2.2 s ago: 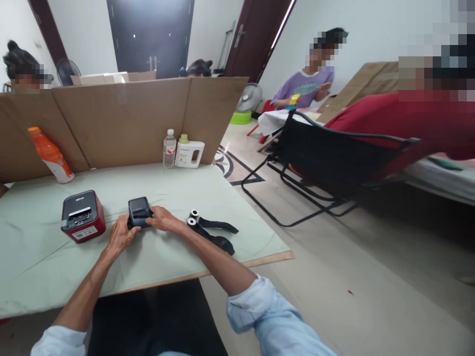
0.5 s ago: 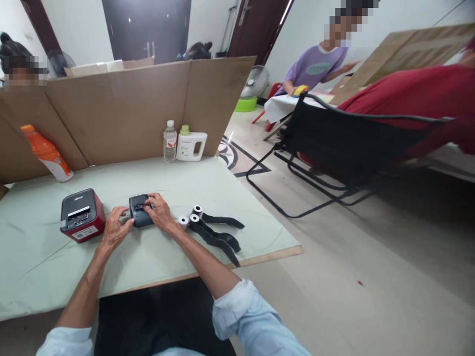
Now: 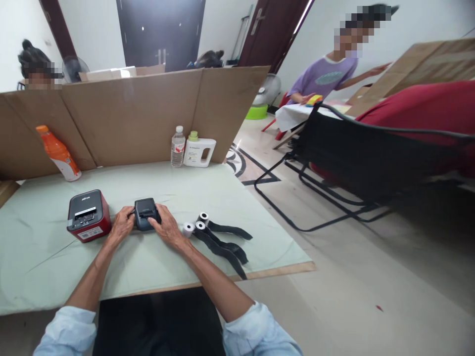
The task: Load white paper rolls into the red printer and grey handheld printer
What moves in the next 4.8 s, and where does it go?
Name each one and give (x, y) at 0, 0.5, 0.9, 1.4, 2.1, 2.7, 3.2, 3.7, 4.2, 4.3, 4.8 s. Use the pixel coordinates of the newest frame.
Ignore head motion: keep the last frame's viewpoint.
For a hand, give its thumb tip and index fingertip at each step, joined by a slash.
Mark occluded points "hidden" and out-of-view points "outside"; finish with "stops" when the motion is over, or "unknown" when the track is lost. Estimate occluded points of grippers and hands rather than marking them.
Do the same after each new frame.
left hand: (133, 215)/(139, 210) (133, 211)/(135, 212) (135, 211)/(137, 202) (136, 212)/(138, 200) (136, 213)/(138, 201) (136, 213)/(138, 201) (137, 215)/(139, 202) (137, 215)/(139, 202) (136, 214)/(137, 199) (136, 214)/(137, 199) (139, 202)/(138, 198)
right hand: (151, 219)/(151, 204) (146, 225)/(151, 204) (144, 229)/(151, 203) (145, 231)/(152, 203) (145, 231)/(153, 204) (146, 231)/(153, 204) (146, 231)/(153, 205) (146, 231)/(153, 205) (147, 226)/(153, 204) (147, 225)/(152, 204) (151, 217)/(151, 200)

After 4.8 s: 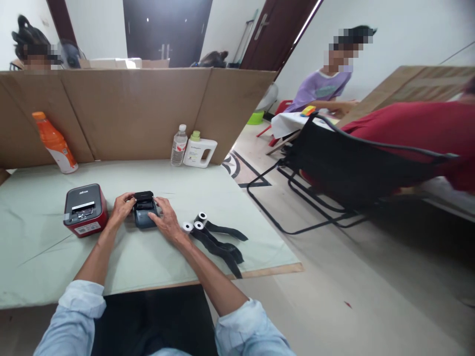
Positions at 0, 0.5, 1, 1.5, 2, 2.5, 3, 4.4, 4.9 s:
small paper roll with short grey tail: hidden (144, 203) (142, 200) (142, 197) (156, 191) (177, 207) (186, 228) (184, 223) (182, 222)
left hand: (138, 199)/(137, 194) (137, 192)/(136, 198) (134, 203)/(138, 195) (139, 194)/(141, 195) (159, 198)/(156, 197) (179, 209)/(177, 212) (177, 228)/(190, 221) (178, 221)/(189, 222) (180, 221)/(190, 223)
right hand: (150, 214)/(150, 197) (148, 205)/(145, 200) (147, 199)/(143, 200) (144, 193)/(142, 196) (159, 177)/(161, 185) (217, 205)/(213, 210) (216, 244)/(215, 240) (256, 246)/(246, 242) (232, 257)/(232, 245)

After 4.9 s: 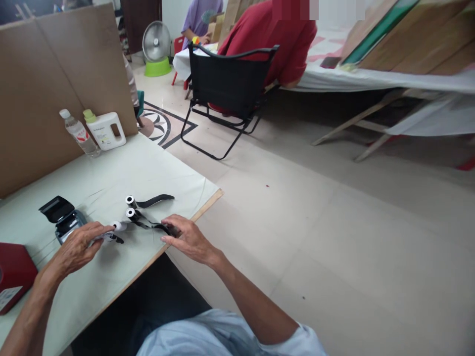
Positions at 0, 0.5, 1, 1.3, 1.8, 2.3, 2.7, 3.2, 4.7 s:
small paper roll with short grey tail: (105, 236) (86, 249) (115, 237) (108, 238) (106, 188) (115, 202) (96, 220) (129, 204) (126, 211)
thick white paper roll with dark tail: (120, 227) (120, 227) (120, 227) (120, 227) (120, 227) (118, 227) (98, 253) (103, 254) (104, 256)
paper roll with long black tail: (131, 215) (131, 215) (131, 215) (131, 215) (131, 215) (123, 218) (102, 243) (108, 245) (107, 248)
paper roll with long black tail: (131, 202) (131, 202) (131, 202) (131, 202) (131, 202) (127, 209) (107, 230) (112, 236) (109, 236)
left hand: (102, 237)/(116, 230) (94, 249)/(97, 247) (105, 244)/(118, 217) (102, 239)/(114, 222) (108, 191)/(110, 191) (118, 202)/(116, 202) (100, 220)/(99, 221) (129, 205)/(136, 201) (102, 264)/(102, 256)
right hand: (162, 237)/(159, 225) (164, 240)/(160, 233) (167, 204)/(164, 194) (166, 206)/(162, 207) (133, 232)/(136, 212) (130, 223)/(130, 221) (113, 242)/(111, 243) (115, 256)/(121, 245) (131, 237)/(134, 245)

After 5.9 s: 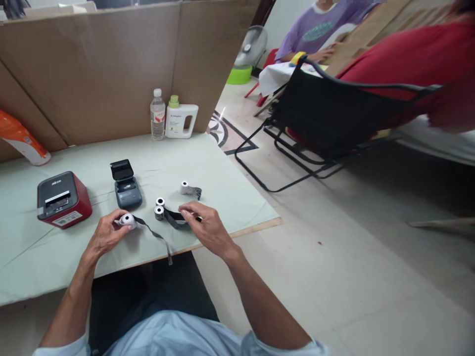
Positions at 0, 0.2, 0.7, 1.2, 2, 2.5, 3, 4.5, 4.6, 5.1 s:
thick white paper roll with dark tail: (128, 222) (128, 222) (128, 222) (129, 224) (129, 224) (134, 225) (137, 234) (145, 238) (143, 238) (143, 248)
left hand: (131, 225)/(131, 218) (131, 226)/(132, 216) (130, 227)/(127, 213) (129, 233)/(126, 216) (134, 228)/(130, 212) (136, 233)/(134, 217) (138, 251)/(141, 217) (142, 250)/(143, 212) (142, 251)/(140, 212) (136, 256)/(160, 231)
right hand: (182, 211)/(176, 213) (167, 228)/(163, 224) (163, 240)/(158, 242) (142, 235)/(138, 225) (148, 231)/(148, 238) (136, 231)/(135, 232) (144, 230)/(134, 240) (151, 238)/(140, 243) (152, 243)/(139, 247) (147, 254)/(141, 254)

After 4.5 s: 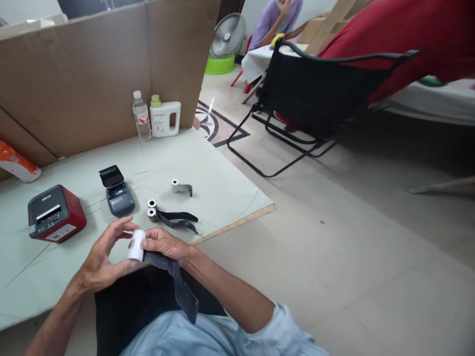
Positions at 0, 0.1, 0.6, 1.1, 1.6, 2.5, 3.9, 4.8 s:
thick white paper roll with dark tail: (137, 245) (134, 245) (135, 256) (136, 244) (136, 232) stops
paper roll with long black tail: (152, 215) (152, 215) (152, 215) (152, 215) (152, 215) (152, 215) (136, 206) (147, 203)
left hand: (134, 257)/(132, 219) (134, 258)/(129, 219) (128, 265)/(148, 237) (130, 251)/(148, 228) (134, 233)/(143, 223) (133, 211)/(141, 201) (143, 212)/(142, 204) (150, 208)/(150, 204)
right hand: (141, 245)/(133, 251) (141, 250)/(133, 254) (138, 262)/(135, 261) (133, 250)/(134, 249) (137, 242)/(136, 233) (165, 200)/(165, 207) (171, 207)/(178, 211) (168, 204)/(181, 211)

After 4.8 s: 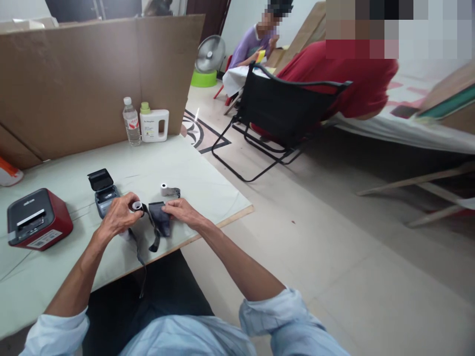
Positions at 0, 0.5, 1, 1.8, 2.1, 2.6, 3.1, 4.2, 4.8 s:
grey handheld printer: (105, 197) (105, 197) (105, 197) (105, 197) (105, 197) (105, 197) (105, 197) (83, 207) (106, 197)
paper roll with long black tail: (137, 208) (139, 222) stops
paper roll with long black tail: (147, 210) (151, 206) (104, 184) (101, 198) (101, 199) (101, 201) (102, 204) hidden hidden
left hand: (140, 213)/(140, 209) (141, 213)/(143, 200) (115, 189)/(119, 177) (100, 202)/(106, 194) (100, 203)/(106, 195) (100, 204)/(105, 196) (94, 196)/(89, 181) (108, 224)/(103, 202) (118, 207)/(115, 187)
right hand: (158, 208)/(170, 215) (165, 205)/(172, 211) (140, 194)/(141, 196) (120, 198)/(113, 202) (121, 204)/(113, 207) (120, 207)/(111, 209) (113, 222)/(110, 223) (121, 213)/(113, 199) (121, 196)/(121, 185)

